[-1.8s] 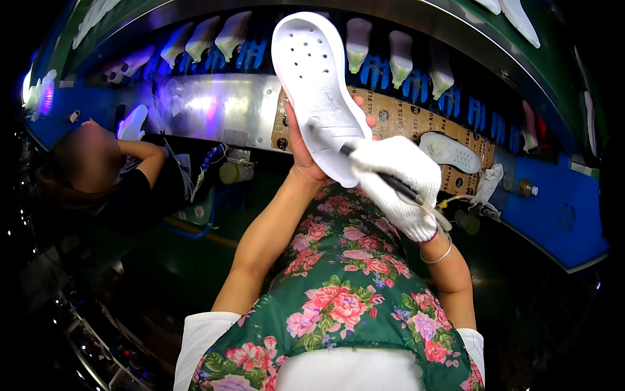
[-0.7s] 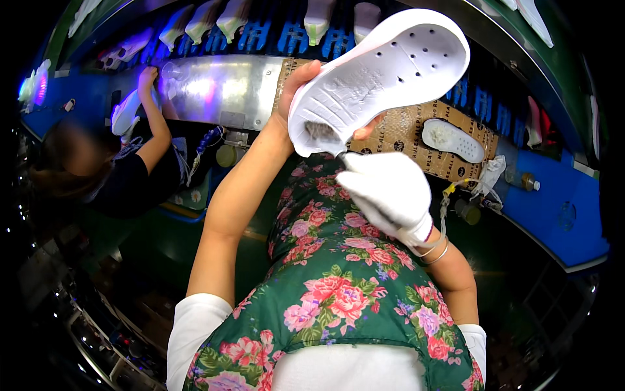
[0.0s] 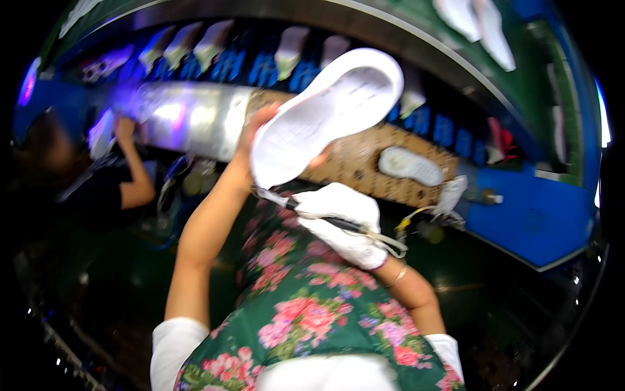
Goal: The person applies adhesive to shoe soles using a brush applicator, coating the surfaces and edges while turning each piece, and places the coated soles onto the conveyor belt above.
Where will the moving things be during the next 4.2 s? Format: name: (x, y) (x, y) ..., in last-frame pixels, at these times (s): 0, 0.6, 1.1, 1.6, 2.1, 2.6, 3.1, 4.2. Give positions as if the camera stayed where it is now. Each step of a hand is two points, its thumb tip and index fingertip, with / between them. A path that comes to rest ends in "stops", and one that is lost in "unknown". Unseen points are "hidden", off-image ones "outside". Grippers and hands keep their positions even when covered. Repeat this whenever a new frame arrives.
white shoe sole: (325, 115) (287, 142) (229, 140) (205, 131) stops
white shoe sole: hidden hidden outside outside outside (279, 187) (292, 155) (275, 148)
glue brush with feed tube: (305, 208) (320, 146) (305, 164) (315, 149) (334, 141) (306, 157) (325, 152) (275, 177)
left hand: (262, 100)/(324, 104) (261, 128)/(300, 129) (212, 131)/(218, 128) outside (133, 7)/(127, 2) (271, 147)/(286, 143) (244, 135)/(319, 141) (228, 131)/(293, 120)
right hand: (304, 218)/(303, 206) (312, 148)/(309, 138) (302, 165)/(301, 158) (317, 149)/(319, 140) (337, 143)/(338, 134) (312, 167)/(310, 153) (328, 167)/(332, 147) (284, 195)/(272, 184)

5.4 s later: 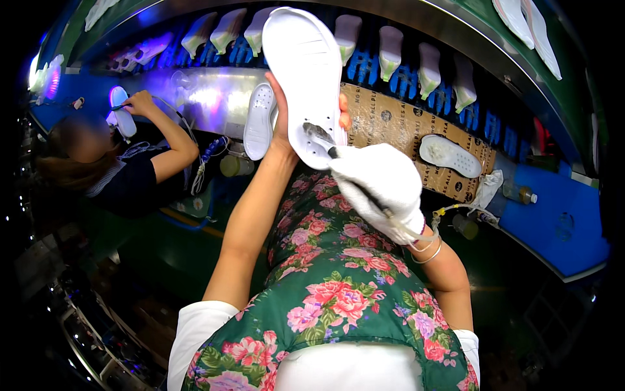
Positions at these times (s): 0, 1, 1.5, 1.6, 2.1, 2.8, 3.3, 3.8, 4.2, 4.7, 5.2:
white shoe sole: (308, 88) (365, 139) (361, 135) (362, 133) (361, 117) (362, 126) (351, 123) (367, 127) (364, 124) (348, 104) (333, 92)
glue brush with feed tube: (340, 159) (328, 194) (343, 175) (349, 166) (355, 168) (385, 135) (374, 144) (383, 90) (375, 99) (345, 118) (354, 110)
left hand: (261, 78)/(339, 75) (379, 104)/(378, 127) (387, 114)/(371, 118) (389, 107)/(371, 117) (372, 81)/(373, 108) (360, 131)/(375, 130) (310, 137)/(350, 117) (331, 124)/(378, 119) (331, 119)/(374, 115) (314, 106)/(370, 100) (295, 94)/(352, 81)
right hand: (338, 178)/(331, 168) (337, 211)/(326, 200) (348, 195)/(339, 187) (355, 188)/(348, 176) (361, 178)/(360, 163) (385, 145)/(385, 130) (373, 161)/(375, 144) (383, 117)/(380, 99) (379, 118)/(383, 96) (349, 140)/(351, 124) (357, 133)/(355, 115)

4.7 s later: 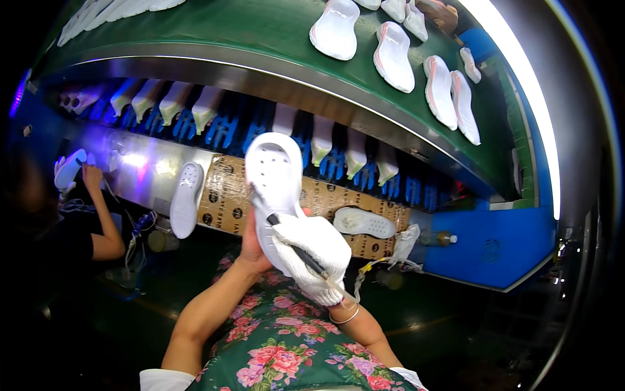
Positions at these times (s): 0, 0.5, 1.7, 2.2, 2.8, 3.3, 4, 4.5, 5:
white shoe sole: (275, 200) (260, 191) (243, 180) (270, 183) (272, 199) (261, 188) (222, 191) (202, 199) (202, 199)
glue brush with feed tube: (277, 225) (285, 219) (260, 262) (268, 240) (256, 269) (275, 242) (266, 231) (272, 228) (267, 225)
left hand: (245, 201)/(294, 193) (228, 189)/(279, 178) (204, 175)/(269, 161) (222, 160)/(289, 161) (226, 167)/(289, 164) (222, 164)/(278, 168) (200, 186)/(228, 179) (192, 234)/(204, 238) outside
right hand: (281, 242)/(282, 231) (288, 237)/(287, 226) (274, 264)/(270, 255) (274, 262)/(265, 254) (269, 281)/(265, 272) (281, 258)/(279, 246) (269, 238)/(268, 225) (273, 230)/(272, 223) (269, 228)/(270, 219)

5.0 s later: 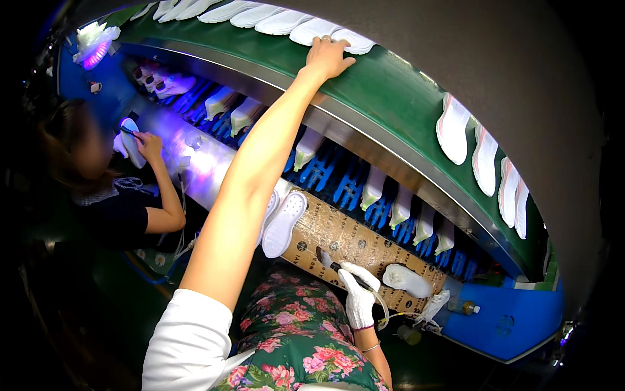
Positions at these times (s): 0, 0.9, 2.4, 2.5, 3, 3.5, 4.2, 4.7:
white shoe sole: (353, 41) (308, 289) (343, 276) (347, 277) (349, 259) (344, 247) (342, 241) (340, 234)
glue brush with feed tube: (340, 270) (354, 285) (371, 285) (372, 278) (348, 286) (367, 284) (345, 293) (333, 304)
left hand: (349, 56)/(346, 42) (304, 248)/(318, 246) (314, 249)/(352, 244) (315, 249)/(356, 243) (305, 229)/(365, 252) (297, 221)/(359, 245) (295, 214)/(353, 250) (292, 196)/(356, 233)
right hand: (341, 272)/(343, 265) (355, 295)/(357, 282) (367, 298)/(374, 291) (366, 296)/(370, 288) (341, 303)/(348, 296) (358, 301)/(368, 294) (339, 306)/(344, 303) (331, 315)/(337, 309)

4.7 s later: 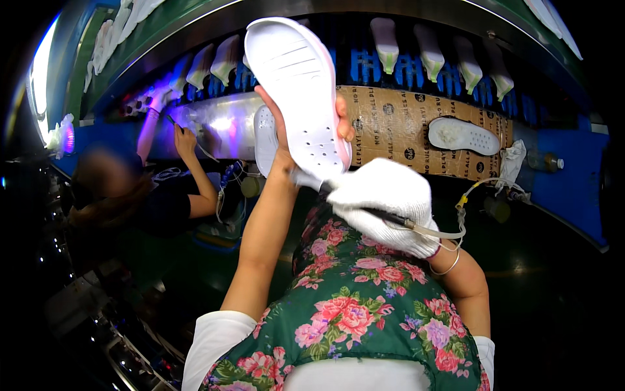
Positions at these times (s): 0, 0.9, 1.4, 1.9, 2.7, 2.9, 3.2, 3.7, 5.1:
white shoe sole: (304, 100) (373, 131) (370, 141) (367, 135) (365, 130) (351, 135) (349, 133) (345, 135) (342, 110)
glue brush with feed tube: (336, 193) (345, 185) (341, 183) (345, 190) (385, 134) (372, 157) (375, 172) (357, 120) (359, 147)
left hand: (246, 94)/(333, 89) (357, 86)/(386, 115) (398, 112)/(376, 124) (397, 107)/(381, 119) (353, 120)/(378, 117) (318, 130)/(344, 125) (300, 149)/(361, 114) (303, 143)/(374, 119) (303, 121)/(373, 101)
right hand: (345, 209)/(338, 199) (357, 205)/(344, 197) (351, 204)/(342, 196) (357, 209)/(342, 200) (392, 146)/(388, 129) (377, 167)/(373, 154) (379, 187)/(379, 170) (364, 161)/(352, 133) (369, 170)/(360, 158)

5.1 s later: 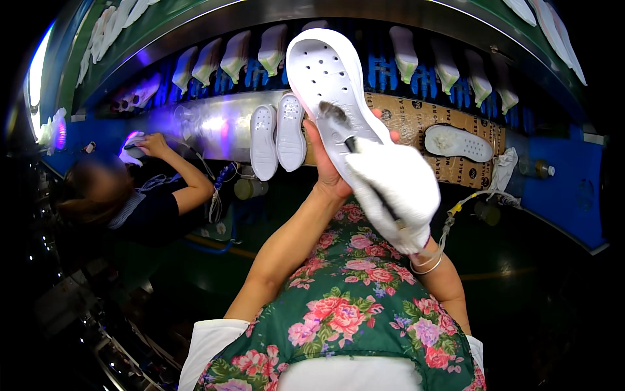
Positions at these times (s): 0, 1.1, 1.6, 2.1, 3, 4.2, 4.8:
white shoe sole: (337, 112) (343, 106) (390, 120) (395, 129) (368, 140) (295, 144) (278, 142)
glue brush with feed tube: (354, 149) (357, 201) (361, 194) (345, 217) (428, 109) (401, 175) (403, 166)
left hand: (298, 122)/(368, 104) (289, 116)/(363, 100) (304, 100)/(383, 102) (306, 108)/(388, 111) (325, 118)/(381, 123) (247, 182)/(296, 141) (243, 152)/(282, 129)
right hand: (363, 172)/(355, 159) (364, 215)/(364, 204) (367, 220)/(359, 209) (358, 236)/(346, 227) (427, 119)/(431, 105) (414, 177)/(410, 162) (413, 166)/(409, 153)

